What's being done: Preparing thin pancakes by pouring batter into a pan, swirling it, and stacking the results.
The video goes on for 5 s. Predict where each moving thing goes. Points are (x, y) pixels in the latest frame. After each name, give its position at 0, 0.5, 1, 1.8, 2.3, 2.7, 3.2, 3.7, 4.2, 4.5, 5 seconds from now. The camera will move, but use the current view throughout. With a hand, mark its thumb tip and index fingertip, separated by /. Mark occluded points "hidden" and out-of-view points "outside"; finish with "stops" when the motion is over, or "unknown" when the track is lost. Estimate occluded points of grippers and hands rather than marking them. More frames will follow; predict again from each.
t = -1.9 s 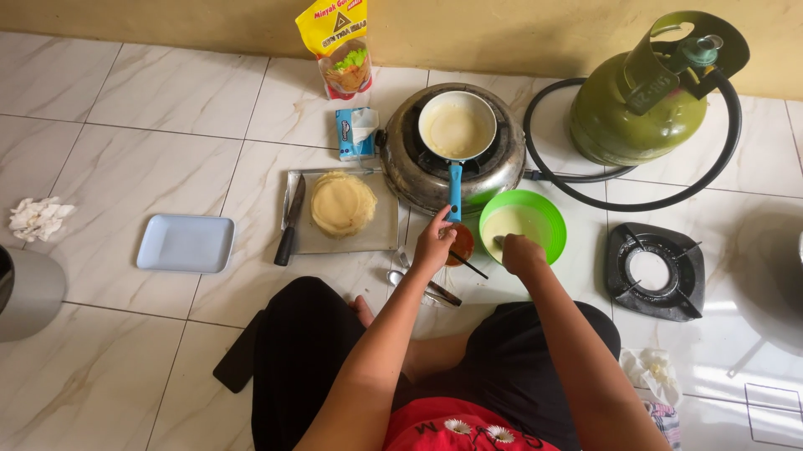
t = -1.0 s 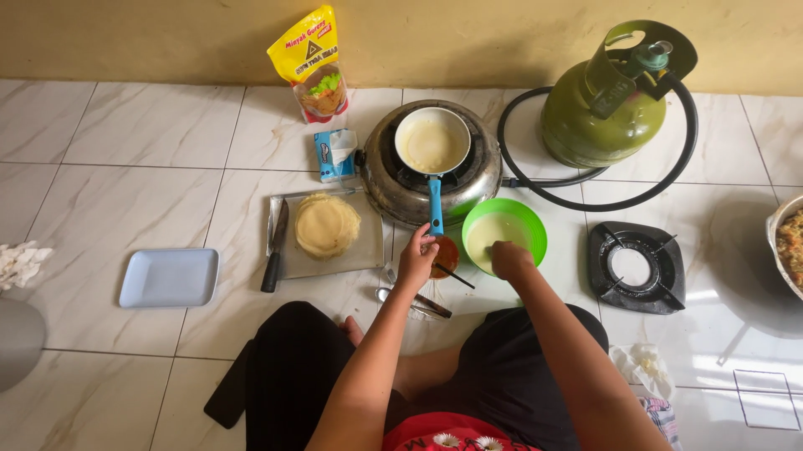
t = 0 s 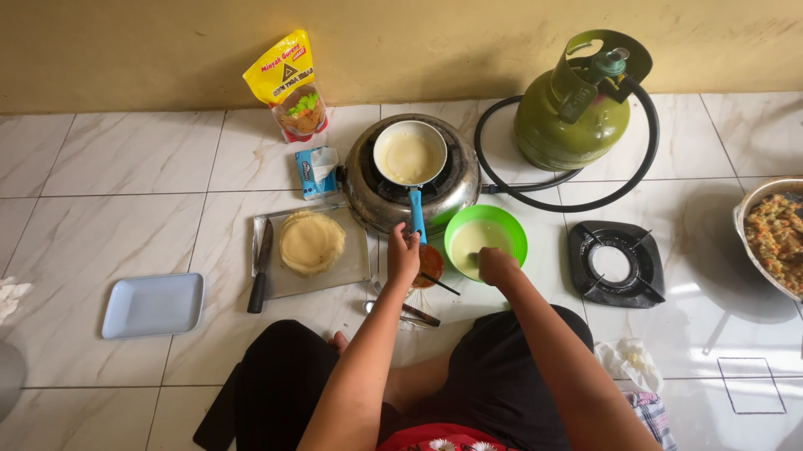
left hand: (417, 233)/(404, 225) (424, 236)/(414, 211) (401, 236)/(398, 212) (380, 233)/(383, 208) (378, 238)/(382, 210) (390, 246)/(391, 215) (403, 250)/(398, 217) (411, 255)/(398, 221) (404, 245)/(389, 227) (408, 244)/(395, 238) (402, 246)/(391, 238)

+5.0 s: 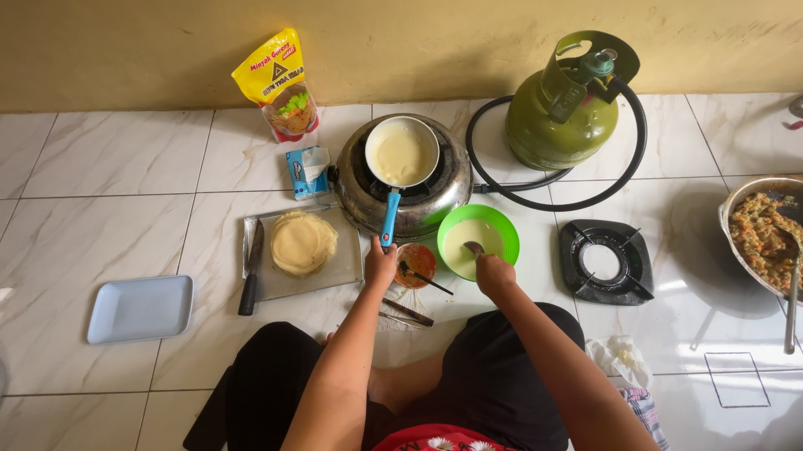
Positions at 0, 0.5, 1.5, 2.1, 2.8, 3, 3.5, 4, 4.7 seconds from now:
metal ladle spoon: (474, 248) (469, 252) (463, 261) (469, 263) (475, 255) (471, 258) (467, 260) (462, 255) (474, 259)

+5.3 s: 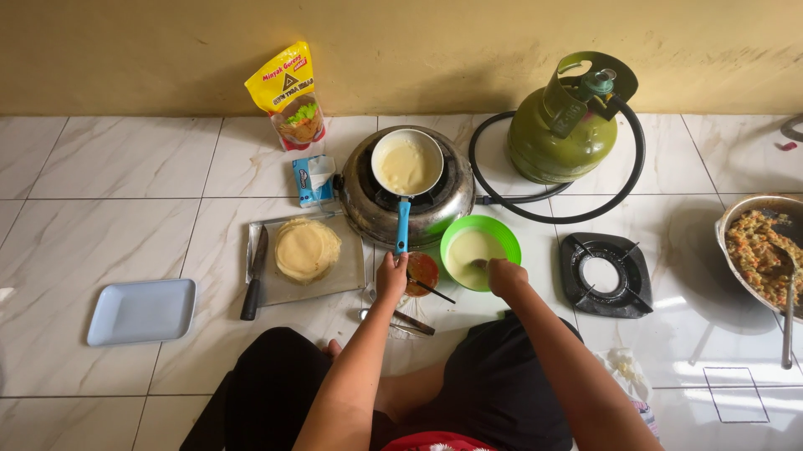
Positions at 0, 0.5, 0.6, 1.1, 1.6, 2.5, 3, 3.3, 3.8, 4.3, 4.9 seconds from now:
left hand: (407, 254)/(401, 259) (401, 255)/(394, 257) (399, 255)/(393, 257) (390, 252)/(384, 253) (386, 251)/(381, 253) (397, 254)/(391, 256) stops

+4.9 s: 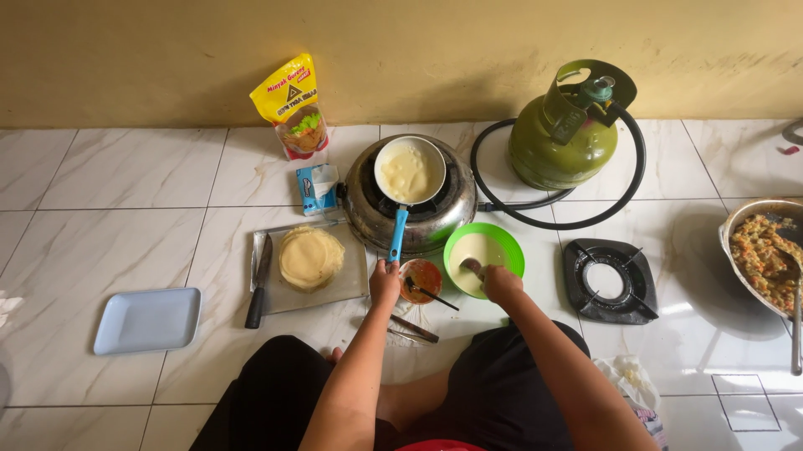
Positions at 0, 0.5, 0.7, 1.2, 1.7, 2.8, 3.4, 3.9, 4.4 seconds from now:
left hand: (397, 262)/(392, 262) (396, 263)/(390, 263) (394, 262)/(389, 262) (394, 261)/(388, 262) (393, 261)/(387, 262) (415, 264)/(410, 268) (409, 246)/(387, 247) (401, 246)/(387, 238) (378, 240)/(366, 232)
right hand: (482, 288)/(483, 285) (482, 290)/(484, 286) (487, 296)/(485, 291) (488, 295)/(487, 289) (485, 295)/(483, 292) (484, 282)/(486, 283) (501, 287)/(495, 279) (483, 284)/(492, 285) (478, 292)/(479, 287)

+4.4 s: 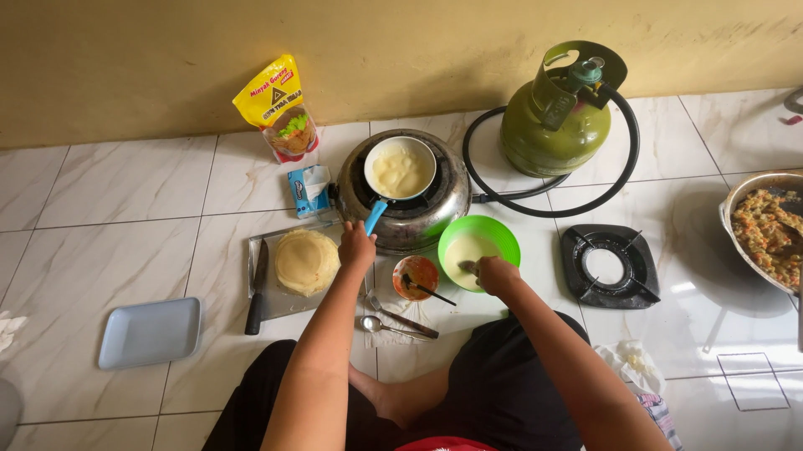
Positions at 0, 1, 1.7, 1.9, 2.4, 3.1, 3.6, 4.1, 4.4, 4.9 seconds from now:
left hand: (374, 235)/(362, 228) (369, 238)/(357, 226) (367, 246)/(354, 230) (369, 247)/(356, 230) (377, 251)/(364, 233) (404, 248)/(387, 234) (417, 248)/(399, 234) (404, 254)/(388, 239) stops
right hand: (475, 282)/(477, 277) (475, 290)/(478, 285) (480, 280)/(484, 277) (482, 288)/(482, 282) (481, 287)/(482, 282) (482, 277)/(483, 272) (489, 278)/(491, 275) (486, 272)/(493, 269) (474, 276)/(481, 280) (485, 286)/(483, 281)

